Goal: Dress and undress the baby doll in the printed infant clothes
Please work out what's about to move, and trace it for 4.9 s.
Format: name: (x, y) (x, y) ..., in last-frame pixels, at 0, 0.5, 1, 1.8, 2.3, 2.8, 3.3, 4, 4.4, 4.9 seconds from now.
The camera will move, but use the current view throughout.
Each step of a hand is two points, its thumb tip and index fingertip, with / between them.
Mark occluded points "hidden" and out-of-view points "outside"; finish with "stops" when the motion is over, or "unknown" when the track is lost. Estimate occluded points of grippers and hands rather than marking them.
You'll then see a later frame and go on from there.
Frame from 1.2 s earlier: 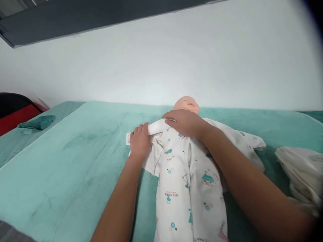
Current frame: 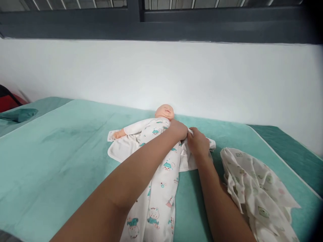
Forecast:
baby doll: (158, 131) (152, 129) (146, 126) (154, 132) (153, 132) stops
teal-printed baby pants: (159, 187) (159, 187) (159, 187) (159, 187) (149, 179) (149, 183) (149, 186) (149, 195) (152, 184) (152, 188)
white baby shirt: (187, 155) (185, 152) (183, 151) (182, 153) (169, 157) stops
left hand: (181, 139)/(182, 137) (172, 126)/(176, 125) (167, 120)/(171, 118) (147, 126)/(148, 121) (145, 129)/(145, 125) (147, 131)/(143, 133) (146, 130)/(141, 136) (133, 153)/(129, 150) (134, 143)/(131, 144) (137, 163)/(132, 156)
right hand: (191, 134)/(189, 131) (197, 134)/(193, 133) (200, 137)/(200, 131) (193, 130)/(190, 129) (165, 134)/(166, 127) (161, 137)/(165, 134) (163, 135)/(173, 143) (165, 159)/(172, 158) (169, 148)/(175, 152) (162, 170)/(165, 171)

